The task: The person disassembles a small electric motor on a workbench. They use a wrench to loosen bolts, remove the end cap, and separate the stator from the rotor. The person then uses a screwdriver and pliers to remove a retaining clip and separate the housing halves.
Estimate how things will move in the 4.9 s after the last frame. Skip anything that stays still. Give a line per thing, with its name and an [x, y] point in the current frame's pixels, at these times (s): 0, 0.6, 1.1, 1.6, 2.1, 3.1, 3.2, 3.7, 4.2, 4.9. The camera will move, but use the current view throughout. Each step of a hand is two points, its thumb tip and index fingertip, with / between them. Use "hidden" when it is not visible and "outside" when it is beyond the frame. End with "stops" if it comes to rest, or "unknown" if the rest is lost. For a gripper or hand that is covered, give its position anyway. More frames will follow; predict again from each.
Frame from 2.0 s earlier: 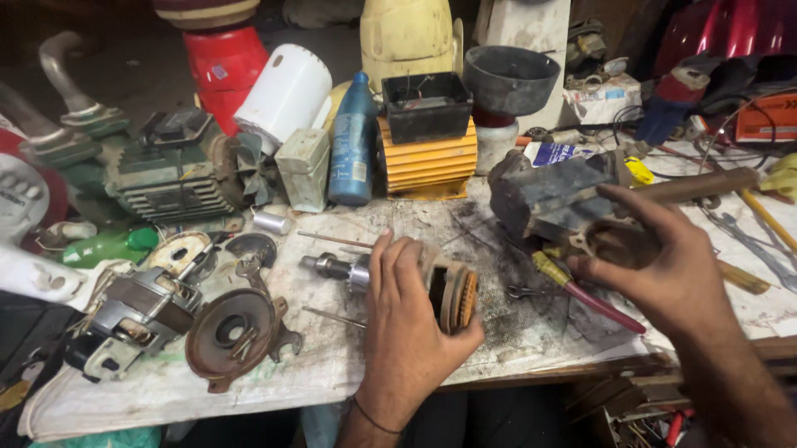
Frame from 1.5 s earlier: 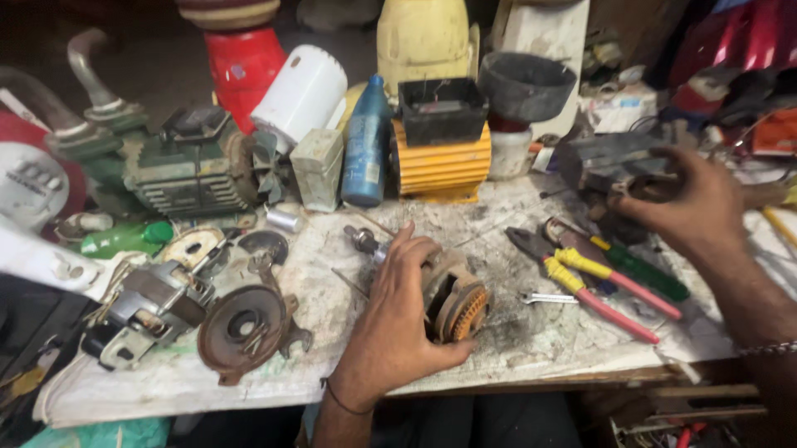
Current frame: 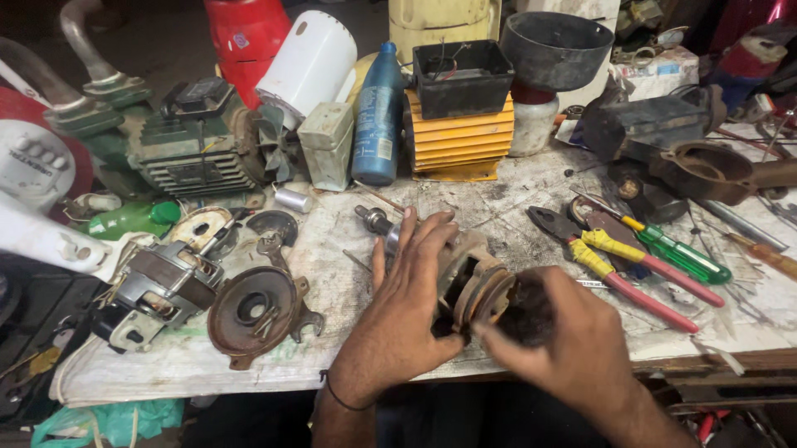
small silver wrench: [589, 284] [589, 284] [589, 284] [589, 284] [589, 284] [638, 239] [629, 248] [633, 261] [635, 260] hidden
reddish-brown sandpaper piece: [611, 229] [611, 229] [611, 229] [611, 229] [611, 229] [611, 229] [611, 229] [611, 229] [611, 229] [602, 254]
left hand: [461, 340]/[445, 223] [473, 350]/[441, 225] [480, 347]/[442, 225] [487, 345]/[444, 227] [485, 346]/[445, 227] [480, 349]/[506, 280] [478, 349]/[508, 271] [490, 348]/[500, 284] [490, 351]/[504, 277] [472, 348]/[503, 277]
right hand: [488, 331]/[524, 276] [483, 350]/[522, 282] [503, 312]/[510, 286] [596, 291]/[622, 268] [586, 292]/[585, 270] [650, 243]/[649, 231] [647, 251]/[644, 236] [645, 281]/[652, 266] [635, 263]/[634, 249] [599, 283]/[610, 218]

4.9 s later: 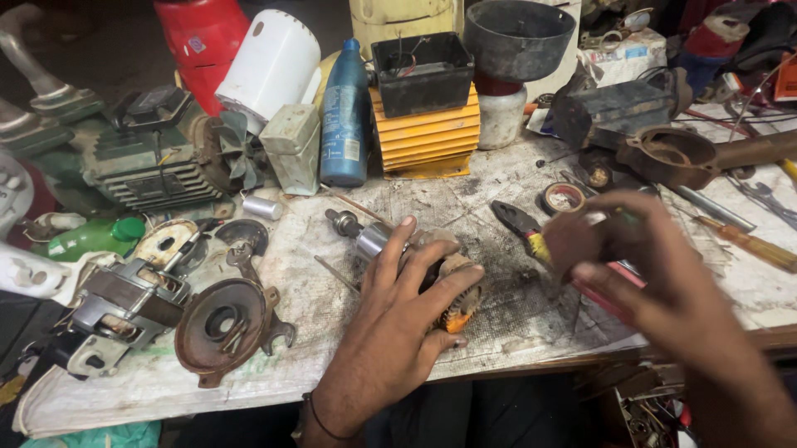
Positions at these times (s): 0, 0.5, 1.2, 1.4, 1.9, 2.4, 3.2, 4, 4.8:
rotor assembly with orange impeller: [426, 270] [426, 271] [426, 270] [423, 273] [423, 272] [423, 272] [422, 272] [424, 273] [403, 271]
reddish-brown sandpaper piece: [575, 243] [505, 291] [499, 295] [494, 290] [494, 296] [495, 289] [499, 299] [540, 257] [496, 297]
left hand: [452, 346]/[477, 273] [459, 343]/[456, 256] [452, 343]/[477, 273] [467, 357]/[476, 271] [456, 342]/[472, 273] [460, 343]/[465, 277] [455, 343]/[473, 269] [465, 347]/[473, 277] [437, 348]/[450, 279]
right hand: [575, 272]/[583, 206] [517, 301]/[518, 273] [510, 311]/[507, 285] [499, 299]/[500, 271] [498, 301]/[503, 281] [493, 305]/[505, 268] [487, 318]/[492, 291] [534, 271]/[531, 243] [496, 309]/[491, 286]

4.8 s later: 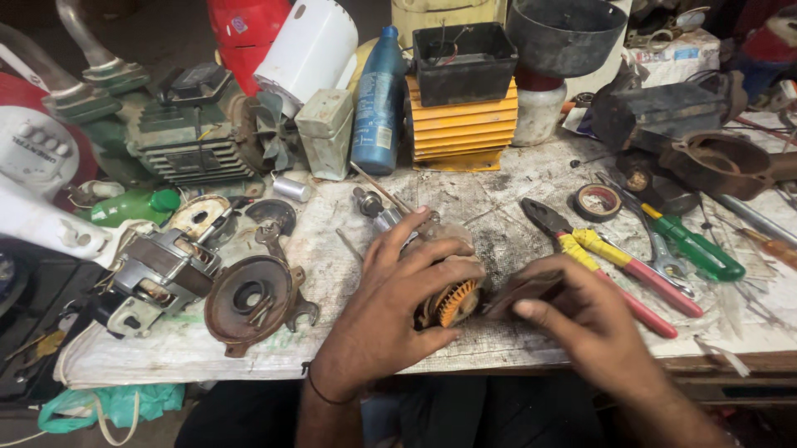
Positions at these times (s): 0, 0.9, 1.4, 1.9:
reddish-brown sandpaper piece: [521, 295] [497, 310] stops
right hand: [519, 306]/[516, 284] [525, 321]/[503, 296] stops

